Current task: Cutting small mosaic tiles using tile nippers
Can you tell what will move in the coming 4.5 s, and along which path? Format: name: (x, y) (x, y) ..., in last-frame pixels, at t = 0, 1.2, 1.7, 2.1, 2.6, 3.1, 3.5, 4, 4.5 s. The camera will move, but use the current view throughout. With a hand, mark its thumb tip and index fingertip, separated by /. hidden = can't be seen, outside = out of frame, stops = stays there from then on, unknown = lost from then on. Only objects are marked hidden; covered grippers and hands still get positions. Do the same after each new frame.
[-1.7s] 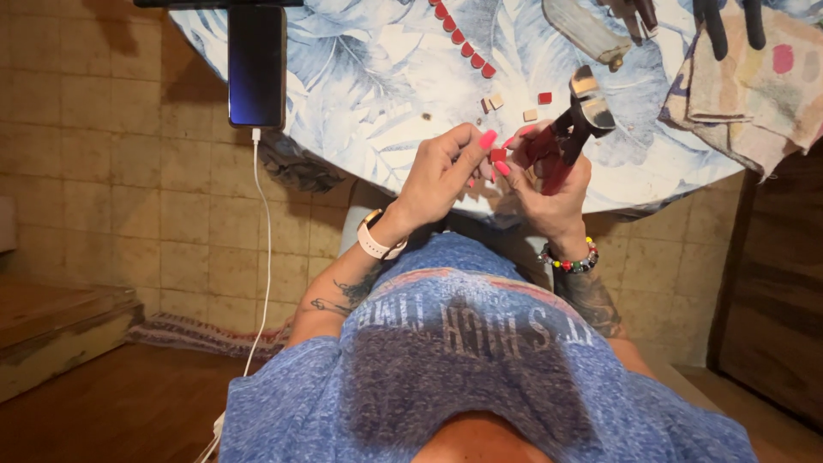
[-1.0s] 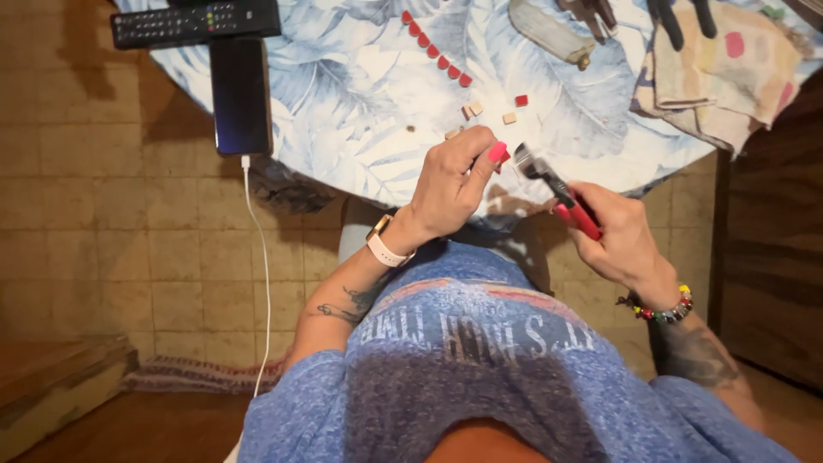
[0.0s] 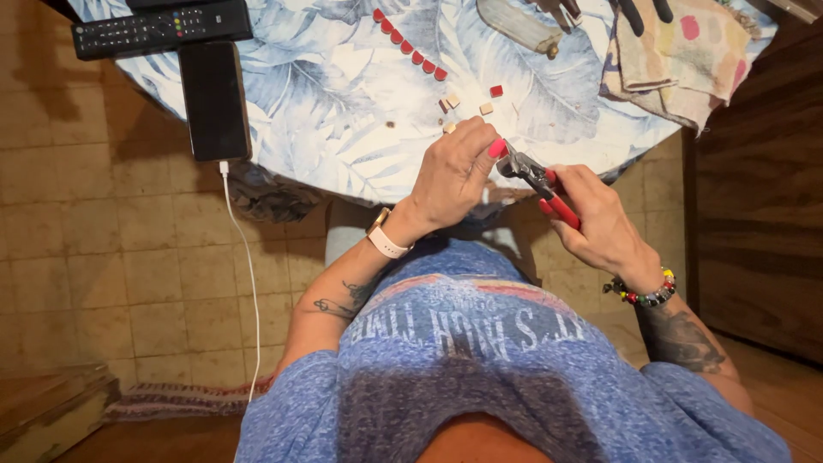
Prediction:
red-handled tile nippers: (538, 183) (553, 188) stops
small red mosaic tile: (504, 150) (531, 159) hidden hidden hidden hidden hidden hidden hidden
left hand: (497, 145)/(496, 158) (525, 153)/(522, 167) (526, 156)/(524, 165) (521, 157)/(520, 165) (520, 156)/(516, 166) (521, 156)/(516, 169) (521, 157)/(518, 169) (523, 159)/(520, 167) (529, 159)/(521, 169)
right hand: (552, 223)/(545, 174) (562, 224)/(561, 195) (568, 225)/(563, 181) (565, 224)/(559, 185) (560, 223)/(555, 184) (562, 225)/(557, 186) (561, 223)/(557, 195) (562, 222)/(556, 189) (568, 222)/(562, 189)

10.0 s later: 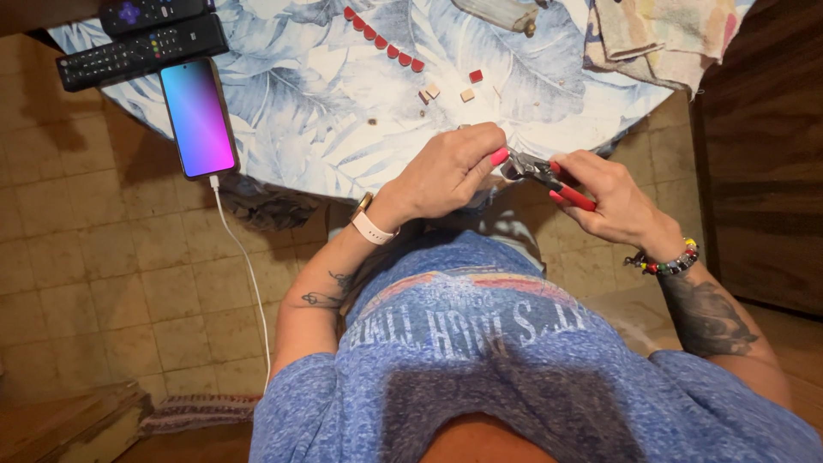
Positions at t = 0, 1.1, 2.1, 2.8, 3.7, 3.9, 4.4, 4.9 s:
red-handled tile nippers: (547, 177) (549, 169) (542, 168) (560, 142) (574, 46) stops
small red mosaic tile: hidden hidden hidden hidden (383, 65) (386, 61) (377, 61) outside
left hand: (497, 154)/(510, 155) (509, 139)/(506, 150) (501, 140)/(500, 152) (511, 156)/(516, 154) (374, 63)/(395, 55) (388, 70)/(396, 53) (388, 70)/(386, 60) outside
right hand: (559, 202)/(547, 167) (558, 199)/(549, 163) (552, 199)/(542, 161) (555, 172)/(556, 157) (535, 82)/(537, 76) (535, 80)/(537, 74) (527, 85)/(532, 73) (536, 82)/(539, 68)

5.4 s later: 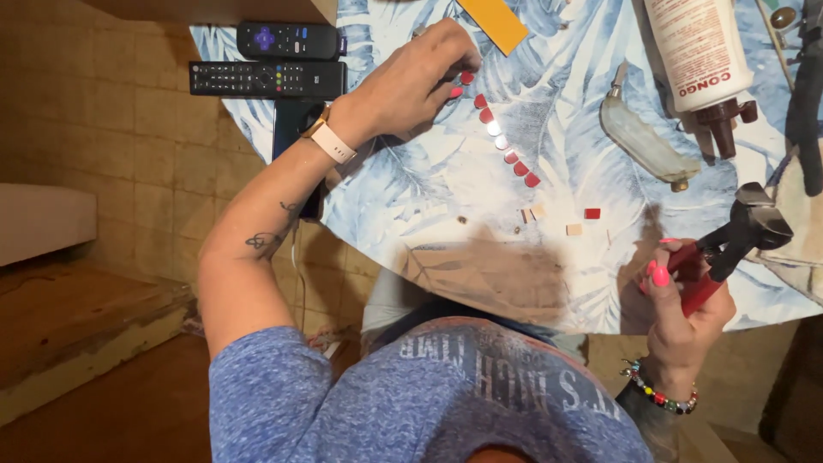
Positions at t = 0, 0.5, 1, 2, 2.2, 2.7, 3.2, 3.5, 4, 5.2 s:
red-handled tile nippers: (724, 247) (713, 245) (713, 242) (689, 277) (682, 317) (616, 298) (609, 298) (608, 304) (634, 369) (625, 374)
small red mosaic tile: (465, 77) (470, 85) (471, 85) (466, 102) stops
small red mosaic tile: (527, 215) (527, 215) (527, 215) (529, 260) (529, 270) (547, 301) (545, 312) (550, 308) (572, 324) (585, 351)
left hand: (452, 83)/(469, 66) (449, 76)/(469, 78) (445, 75)/(471, 77) (524, 260)/(520, 248) (535, 303)/(534, 287) (549, 347)/(555, 327) (544, 370)/(552, 341) (547, 360)/(546, 332) (559, 351)/(557, 361) (568, 384)/(570, 382)
right hand: (655, 266)/(668, 248) (648, 266)/(664, 248) (647, 265)/(664, 246) (640, 298)/(654, 277) (614, 333)/(613, 314) (561, 331)/(566, 310) (551, 333)/(565, 308) (556, 334)/(570, 316) (627, 400)/(637, 376) (631, 415)/(638, 373)

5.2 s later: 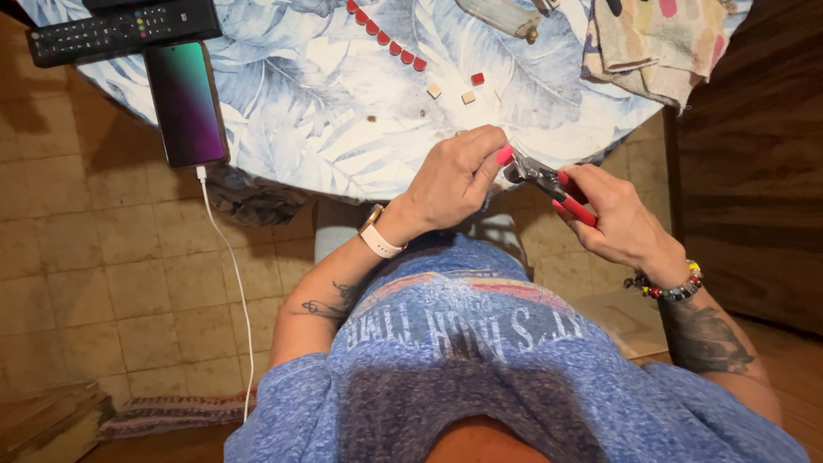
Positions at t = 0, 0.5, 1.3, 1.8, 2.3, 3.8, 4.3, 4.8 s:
red-handled tile nippers: (550, 184) (559, 194) (561, 192) (563, 198) stops
small red mosaic tile: (511, 157) hidden hidden hidden hidden hidden (535, 171) hidden
left hand: (502, 151)/(505, 160) (527, 160)/(530, 170) (524, 161)/(529, 167) (532, 165)/(536, 171) (531, 157)/(530, 165) (532, 164)/(537, 168) (530, 164)/(538, 166) (530, 167)/(532, 172)
right hand: (567, 216)/(559, 176) (568, 220)/(568, 204) (572, 226)/(567, 185) (571, 224)/(571, 205) (563, 229)/(563, 189) (573, 228)/(572, 192) stops

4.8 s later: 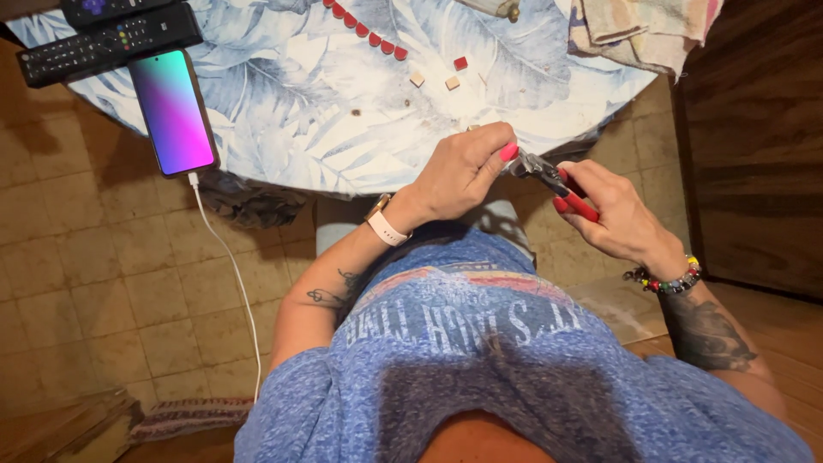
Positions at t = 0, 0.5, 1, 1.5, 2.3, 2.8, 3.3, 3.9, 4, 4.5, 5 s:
left hand: (510, 150)/(513, 155) (515, 150)/(520, 154) (512, 152)/(520, 154) (513, 155)/(522, 154) (504, 163)/(508, 163) (506, 169)/(485, 173) (501, 174)/(478, 174) (499, 154)/(499, 158) (497, 153)/(499, 157) (501, 150)/(500, 160) (508, 151)/(509, 158)
right hand: (563, 215)/(556, 172) (565, 211)/(559, 176) (566, 211)/(560, 176) (565, 214)/(559, 174) (567, 211)/(557, 178) (564, 206)/(561, 190) (561, 210)/(550, 186) (552, 212)/(546, 172) (549, 212)/(545, 170) (554, 207)/(551, 176) (559, 208)/(555, 171)

